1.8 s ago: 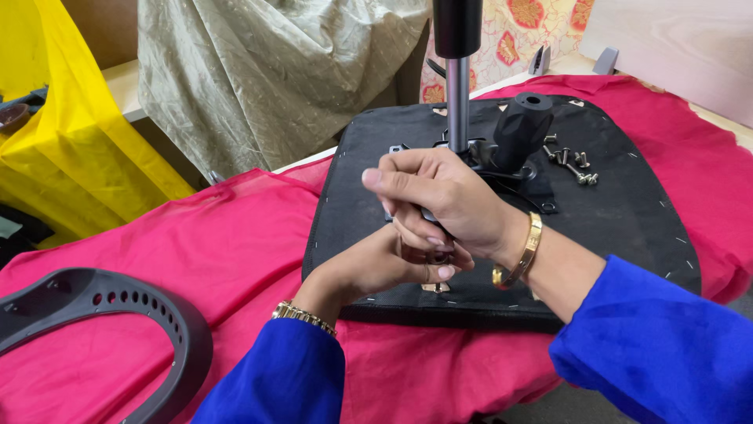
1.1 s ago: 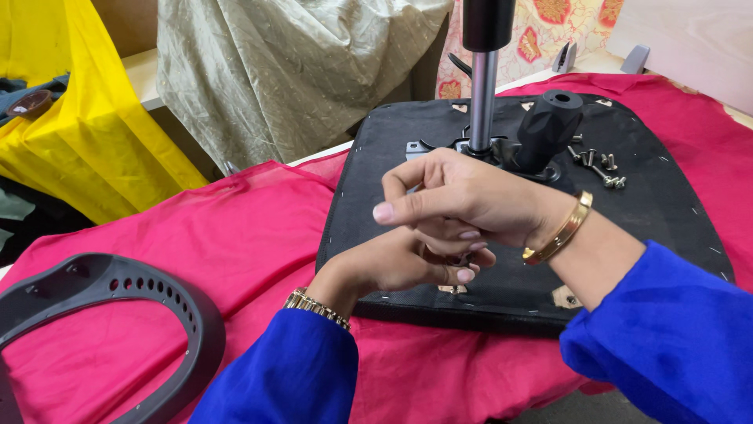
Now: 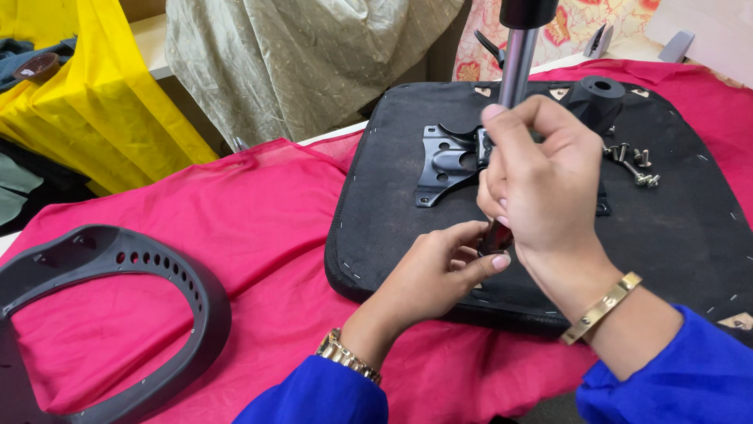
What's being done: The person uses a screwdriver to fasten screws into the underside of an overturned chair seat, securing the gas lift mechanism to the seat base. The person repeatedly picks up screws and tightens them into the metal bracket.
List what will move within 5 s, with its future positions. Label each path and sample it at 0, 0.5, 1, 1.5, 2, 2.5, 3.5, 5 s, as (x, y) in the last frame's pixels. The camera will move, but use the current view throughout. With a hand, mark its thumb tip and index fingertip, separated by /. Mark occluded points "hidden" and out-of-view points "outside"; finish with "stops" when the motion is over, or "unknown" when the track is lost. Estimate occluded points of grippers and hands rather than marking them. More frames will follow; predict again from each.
red and black screwdriver: (495, 237) (489, 236) (491, 219) (477, 222) (476, 223) (481, 206) (491, 229) (743, 339)
left hand: (504, 263)/(497, 238) (500, 258)/(507, 240) (502, 246)/(498, 220) (489, 250)/(496, 234) (494, 249)/(485, 229) (494, 253)/(493, 238) (503, 280)/(496, 245) (425, 276)/(432, 282)
right hand: (495, 108)/(506, 146) (448, 134)/(468, 167) (524, 74)/(520, 115) (445, 118)/(459, 153) (504, 85)/(495, 129) (461, 138)/(476, 185) (468, 137)/(491, 196) outside

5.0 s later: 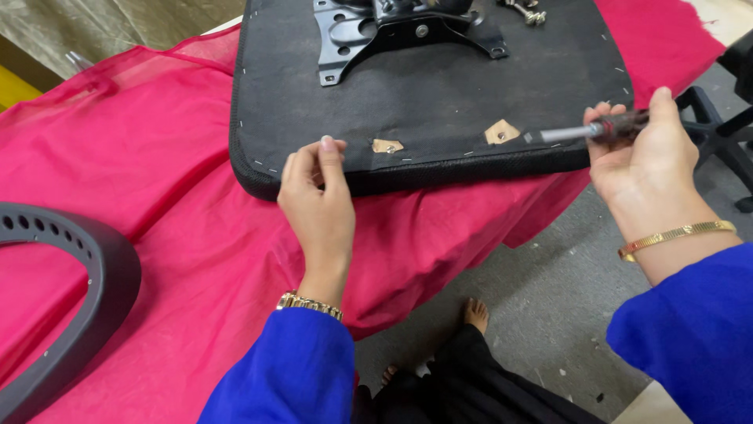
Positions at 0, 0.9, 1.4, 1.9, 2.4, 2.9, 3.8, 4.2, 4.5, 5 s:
red and black screwdriver: (594, 128) (551, 43) (537, 41) stops
silver screw: hidden hidden hidden (536, 13) (522, 123) (522, 125) (521, 130) (524, 136) (517, 140) hidden
left hand: (328, 142)/(339, 151) (557, 73)/(554, 60) (536, 62)/(554, 43) (484, 68)/(476, 67) (472, 120)/(471, 103) (462, 123)/(467, 109) (472, 125)/(470, 108) (497, 144)/(484, 116) (502, 147)/(489, 116) (492, 143)/(490, 116)
right hand: (671, 94)/(636, 110) (572, 54)/(566, 27) (503, 12)/outside (552, 8)/(552, 4) (533, 114)/(522, 110) (511, 137)/(521, 125) (530, 142)/(519, 135) (508, 141)/(522, 120) (516, 136)/(523, 129) (517, 144)/(524, 128)

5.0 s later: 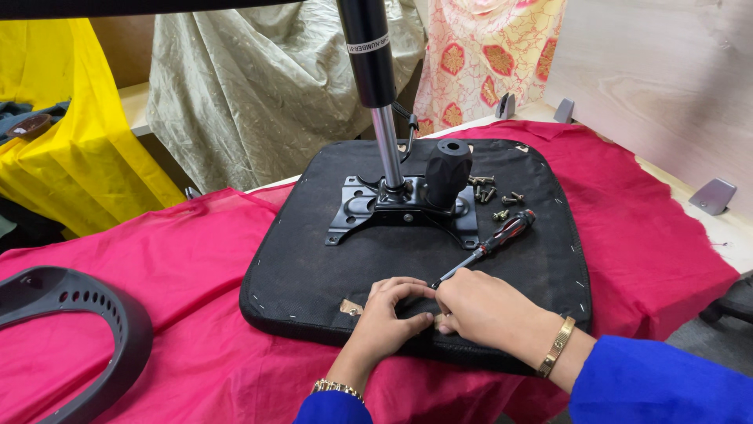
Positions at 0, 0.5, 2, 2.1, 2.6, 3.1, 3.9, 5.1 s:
red and black screwdriver: (491, 244) (491, 244) (493, 215) (487, 215) (445, 231) (446, 235) (446, 233) (457, 241)
left hand: (427, 322)/(432, 296) (433, 328)/(434, 301) (453, 324)/(448, 313) (453, 324)/(446, 314) (450, 325)/(444, 314) (455, 326)/(443, 315) stops
right hand: (443, 330)/(454, 317) (442, 328)/(456, 317) (492, 210)/(496, 179) (486, 213)/(491, 178) (447, 244)/(456, 174) (427, 211)/(450, 174) (441, 213)/(414, 176) (460, 223)/(440, 185)

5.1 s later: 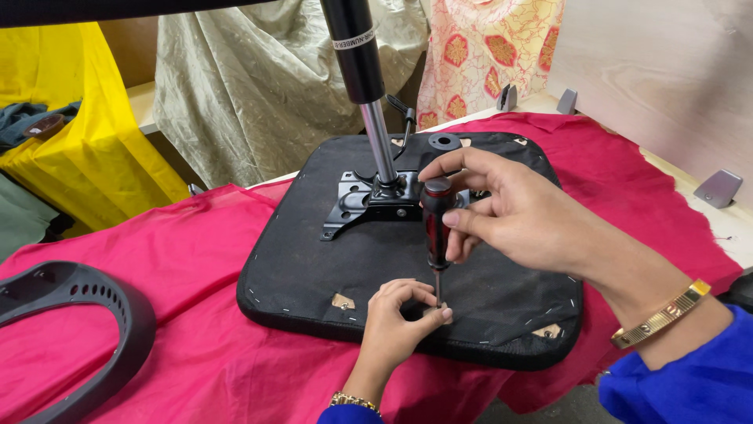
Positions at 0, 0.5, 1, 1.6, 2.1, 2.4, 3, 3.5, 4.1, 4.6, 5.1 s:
red and black screwdriver: (438, 236) (454, 233) (437, 238) (435, 233) (433, 232) (444, 246) (441, 247) (434, 247) stops
left hand: (448, 314)/(431, 305) (453, 314)/(436, 306) (449, 318)/(433, 308) (449, 314)/(434, 304) (448, 313)/(430, 306) (446, 317)/(435, 307) (443, 318)/(433, 308) (442, 317)/(434, 307) (405, 233)/(417, 197) (453, 225)/(419, 180) (445, 226)/(416, 164)
right hand: (442, 218)/(423, 180) (462, 215)/(427, 179) (435, 228)/(404, 195) (438, 216)/(415, 178) (431, 209)/(412, 178) (428, 224)/(450, 187) (419, 209)/(448, 188) (433, 216)/(435, 197) (423, 205)/(420, 191) (432, 190)/(425, 186) (424, 204)/(404, 189)

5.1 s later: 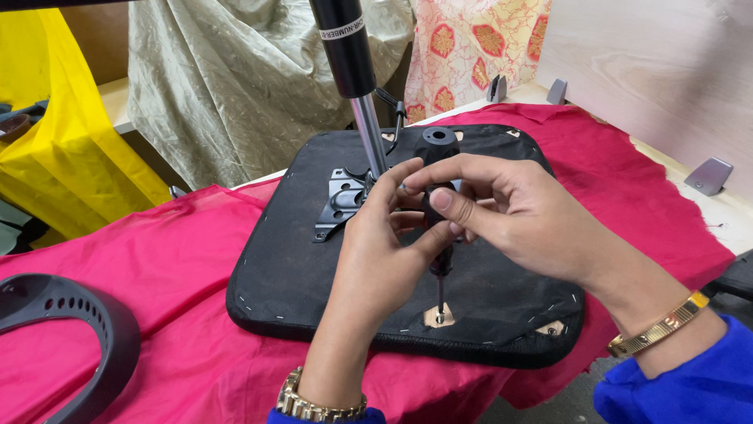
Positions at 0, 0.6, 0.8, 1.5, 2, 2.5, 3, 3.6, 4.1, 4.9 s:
red and black screwdriver: (440, 247) (442, 251) (443, 255) (438, 256) (441, 254) (441, 252) (447, 253) (462, 253) (453, 251) (447, 247)
left hand: (455, 227)/(422, 163) (465, 235)/(430, 163) (463, 242)/(430, 170) (457, 244)/(425, 172) (455, 239)/(429, 176) (450, 229)/(432, 169) (462, 232)/(430, 174) (474, 226)/(435, 176) (476, 236)/(439, 172) (464, 237)/(451, 171)
right hand: (435, 205)/(411, 190) (438, 206)/(417, 197) (425, 224)/(422, 203) (437, 217)/(418, 202) (437, 211)/(418, 196) (433, 190)/(429, 186) (432, 198)/(440, 185) (465, 205)/(438, 196) (440, 205)/(433, 199) (454, 185)/(429, 194)

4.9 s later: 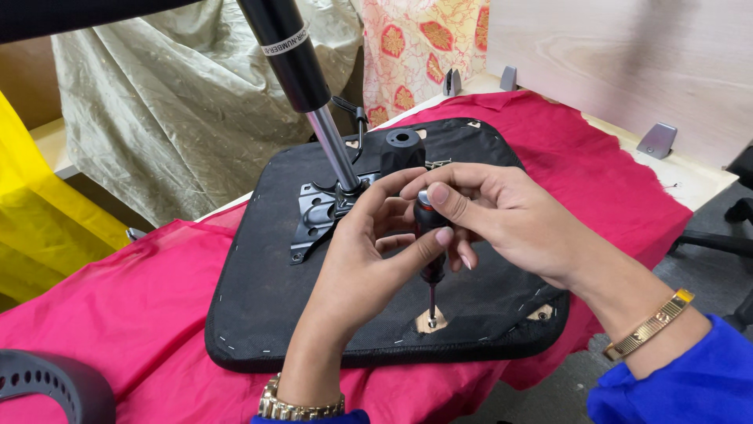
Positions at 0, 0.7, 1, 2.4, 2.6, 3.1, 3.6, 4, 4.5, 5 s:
red and black screwdriver: (432, 252) (422, 261) (426, 257) (431, 261) (416, 252) (421, 252) (420, 254) (419, 261) (413, 266) (419, 259)
left hand: (447, 240)/(424, 174) (433, 242)/(399, 182) (437, 234)/(398, 180) (441, 233)/(399, 180) (426, 227)/(385, 179) (428, 229)/(398, 171) (430, 237)/(402, 186) (422, 246)/(396, 194) (420, 249)/(388, 198) (428, 248)/(389, 200)
right hand: (429, 190)/(406, 201) (392, 222)/(402, 200) (406, 196)/(385, 211) (398, 213)/(406, 198) (395, 193)/(376, 205) (399, 205)/(387, 209) (409, 202)/(390, 207) (402, 212)/(407, 195) (392, 224)/(394, 204) (395, 208)/(399, 198)

